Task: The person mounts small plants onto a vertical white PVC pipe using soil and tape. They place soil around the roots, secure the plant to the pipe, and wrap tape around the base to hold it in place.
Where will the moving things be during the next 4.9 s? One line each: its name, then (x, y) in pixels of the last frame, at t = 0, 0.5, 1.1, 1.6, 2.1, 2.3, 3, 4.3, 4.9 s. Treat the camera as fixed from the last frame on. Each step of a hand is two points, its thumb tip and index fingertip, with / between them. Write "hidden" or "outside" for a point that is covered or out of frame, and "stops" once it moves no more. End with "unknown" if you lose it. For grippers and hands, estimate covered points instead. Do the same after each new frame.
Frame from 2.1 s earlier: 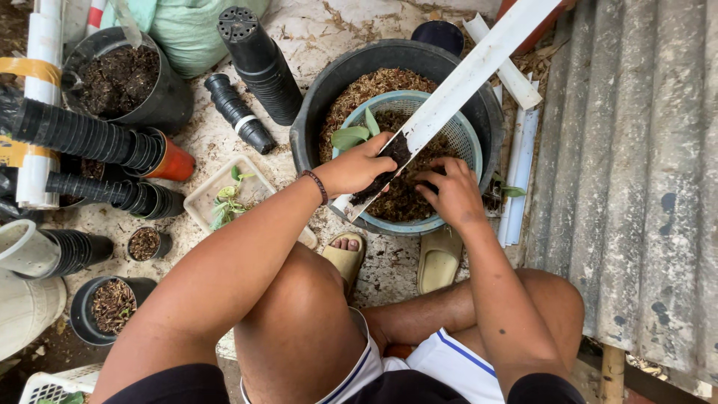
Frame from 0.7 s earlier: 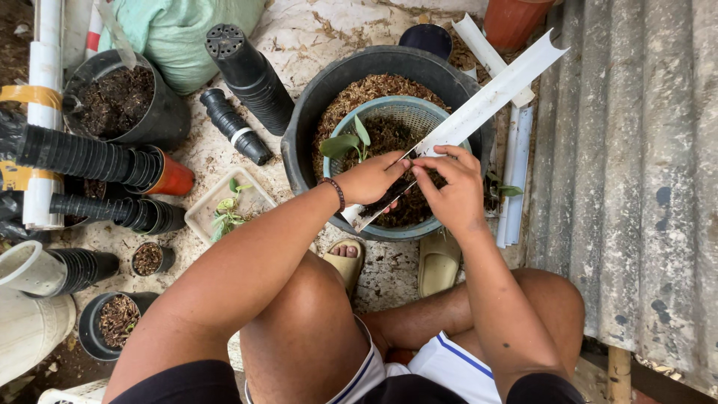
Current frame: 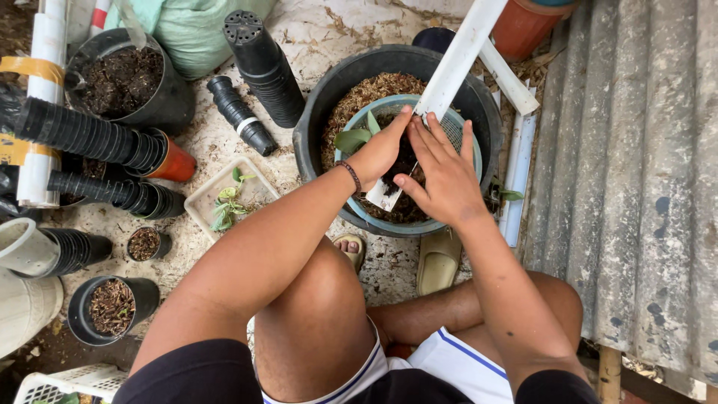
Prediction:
white PVC half-pipe: (440, 92) (333, 62) (314, 45) (400, 36) (458, 49) (466, 49) (497, 55) (499, 68) (400, 138)
two-leaf plant cutting with roots: (361, 136) (361, 136) (408, 142) (472, 152) (472, 141) (473, 140) (482, 151) (462, 157) (419, 185)
left hand: (408, 109)/(423, 117) (347, 76)/(361, 85) (337, 77)/(355, 77) (417, 126)/(403, 71) (426, 105)/(431, 83) (432, 111)/(435, 83) (456, 152)/(445, 79) (455, 154)/(458, 89) (418, 193)/(415, 169)
right hand: (398, 173)/(416, 121) (398, 162)/(404, 158) (418, 158)/(419, 155) (479, 169)/(481, 156) (465, 163)/(474, 149) (466, 163)/(477, 143) (478, 170)/(494, 149) (474, 171)/(480, 158) (426, 200)/(432, 194)

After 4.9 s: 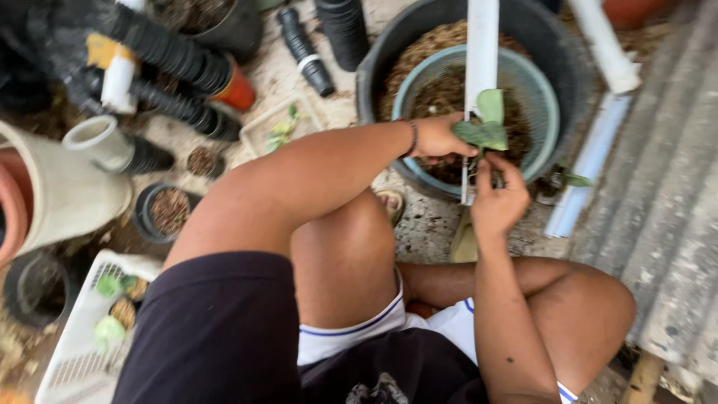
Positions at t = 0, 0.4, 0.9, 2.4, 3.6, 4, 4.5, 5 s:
white PVC half-pipe: (481, 73) (458, 83) (469, 74) (465, 87) stops
two-leaf plant cutting with roots: (484, 140) (462, 146) (482, 141) (496, 117) stops
roll of clear wrapping tape: hidden hidden hidden hidden outside (645, 191) (599, 185) (584, 188)
left hand: (478, 154)/(478, 129) (454, 162)/(436, 153) (437, 156)/(432, 140) (419, 148)/(432, 119) (638, 184)/(659, 151) (628, 217)/(656, 178) (588, 175)/(584, 164) (539, 169)/(556, 159)
right hand: (486, 161)/(493, 155) (468, 165)/(474, 158) (473, 167)/(480, 160) (496, 158)/(508, 149) outside (617, 215)/(629, 208) (577, 200)/(619, 176) (541, 205)/(583, 163)

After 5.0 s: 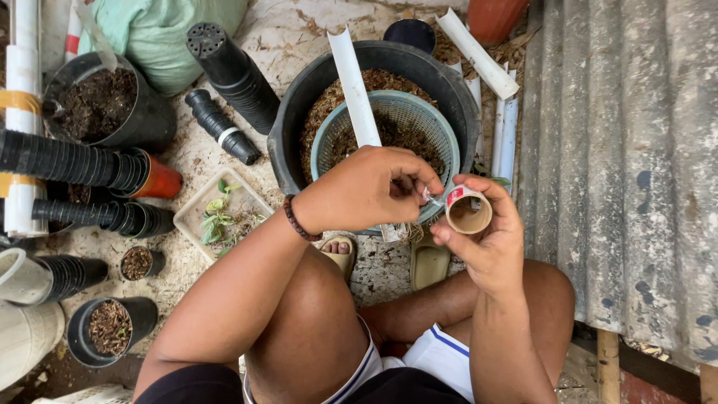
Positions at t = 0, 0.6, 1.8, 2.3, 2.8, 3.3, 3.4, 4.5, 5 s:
two-leaf plant cutting with roots: (411, 233) (411, 233) (411, 233) (341, 168) (347, 165) (346, 165) (346, 164) (360, 177) (358, 179)
roll of clear wrapping tape: (468, 210) (408, 196) (391, 209) (402, 208) (405, 206) (399, 204) (399, 204) (404, 204) (415, 208)
left hand: (422, 207)/(433, 194) (354, 207)/(355, 210) (353, 224)/(360, 203) (355, 214)/(360, 193) (365, 214)/(367, 188) (363, 216)/(365, 196) (362, 214)/(364, 200) (369, 215)/(366, 212) (371, 213)/(366, 212)
right hand: (442, 231)/(465, 184) (389, 210)/(394, 191) (371, 214)/(373, 210) (383, 212)/(381, 210) (387, 211)/(384, 210) (380, 209)/(381, 211) (379, 208)/(381, 211) (384, 210)/(388, 202) (396, 210)/(402, 190)

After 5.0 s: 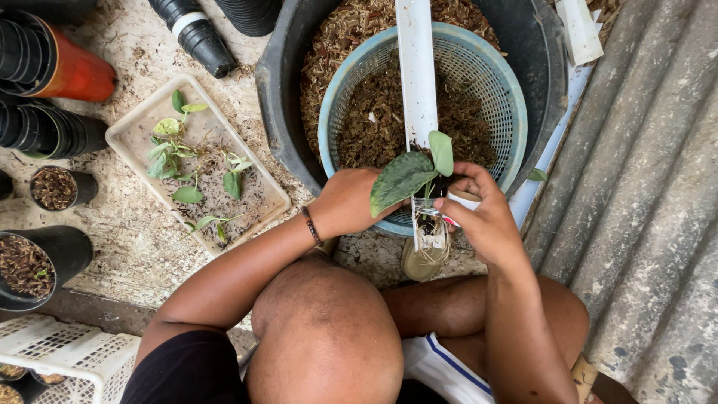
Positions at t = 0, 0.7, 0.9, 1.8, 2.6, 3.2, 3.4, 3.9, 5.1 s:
white PVC half-pipe: (420, 107) (420, 106) (420, 104) (418, 100) (409, 106) (386, 92) (374, 84) (287, 81) (298, 91)
two-leaf plant cutting with roots: (418, 183) (421, 184) (418, 182) (414, 188) (410, 194) (408, 177) (408, 175) (400, 181) (392, 193)
left hand: (406, 202)/(397, 194) (399, 198)/(396, 190) (407, 197)/(408, 188) (411, 208)/(415, 170) (410, 215)/(415, 175) (416, 199)/(420, 157) (418, 197)/(414, 153) (417, 194)/(402, 166) (404, 204)/(403, 171)
right hand: (438, 203)/(447, 174) (430, 199)/(433, 171) (430, 197)/(436, 172) (436, 203)/(435, 177) (445, 206)/(437, 176) (436, 192)/(435, 166) (432, 199)/(435, 171) (413, 201)/(399, 196) (438, 221)/(478, 187)

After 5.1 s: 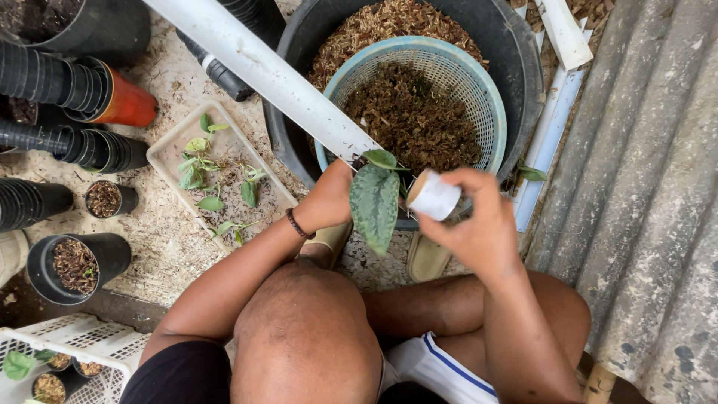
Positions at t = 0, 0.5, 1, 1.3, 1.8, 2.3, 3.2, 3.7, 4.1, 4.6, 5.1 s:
white PVC half-pipe: (294, 99) (313, 104) (323, 109) (300, 116) (256, 117) (260, 107) (275, 109) (260, 113) (246, 114) (267, 105) (280, 110)
two-leaf plant cutting with roots: (381, 189) (386, 199) (386, 207) (382, 209) (377, 179) (375, 181) (376, 207) (378, 183) (375, 183) (378, 201) (377, 214)
roll of clear wrapping tape: (434, 195) (455, 166) (442, 175) (421, 183) (412, 204) (401, 229) (413, 176) (406, 204) (399, 232) (455, 174) (463, 159)
left hand: (392, 198)/(391, 168) (396, 216)/(398, 182) (392, 213)/(401, 181) (390, 205)/(398, 180) (379, 180)/(376, 150) (381, 188)/(383, 156) (383, 215)/(391, 178) (383, 187)/(380, 151) (379, 184)/(374, 148) (384, 204)/(390, 173) (385, 216)/(395, 184)
right hand: (419, 209)/(450, 172) (437, 179)/(469, 151) (436, 187)/(446, 168) (424, 189)/(422, 157) (388, 213)/(382, 203) (405, 251)/(413, 211) (409, 184)/(420, 154) (379, 214)/(370, 203) (394, 253)/(397, 213) (435, 193)/(472, 159) (445, 177)/(475, 146)

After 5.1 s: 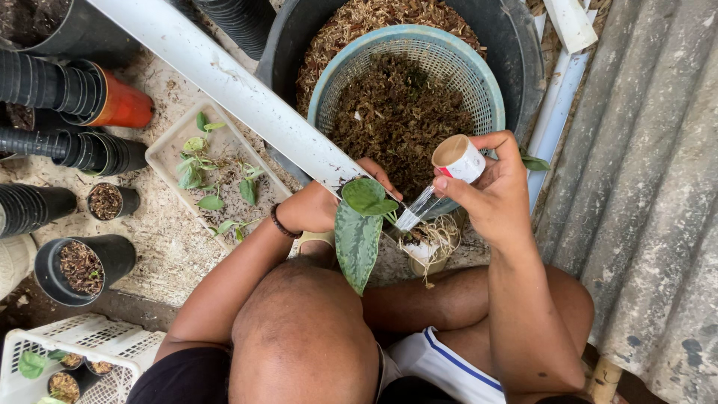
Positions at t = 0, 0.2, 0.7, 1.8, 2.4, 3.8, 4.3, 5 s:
white PVC half-pipe: (267, 116) (272, 120) (249, 112) (232, 116) (269, 112) (357, 89) (375, 84) (379, 76)
two-leaf plant cutting with roots: (370, 218) (368, 220) (370, 206) (367, 192) (372, 215) (383, 176) (381, 163) (351, 153)
roll of clear wrapping tape: (458, 159) (454, 157) hidden (408, 241) (430, 186) (422, 160) (424, 155) (417, 160)
left hand: (378, 220)/(388, 186) (377, 226)/(387, 192) (378, 208)/(380, 174) (373, 194)/(368, 160) (380, 219)/(387, 184) (386, 193)/(390, 135) (384, 173)/(390, 154) (399, 176)/(372, 203)
right hand: (440, 178)/(470, 145) (436, 176)/(457, 150) (403, 187)/(390, 176) (398, 251)/(420, 219) (410, 206)/(454, 166) (417, 169)/(419, 148) (418, 162)/(421, 146) (406, 170)/(430, 141)

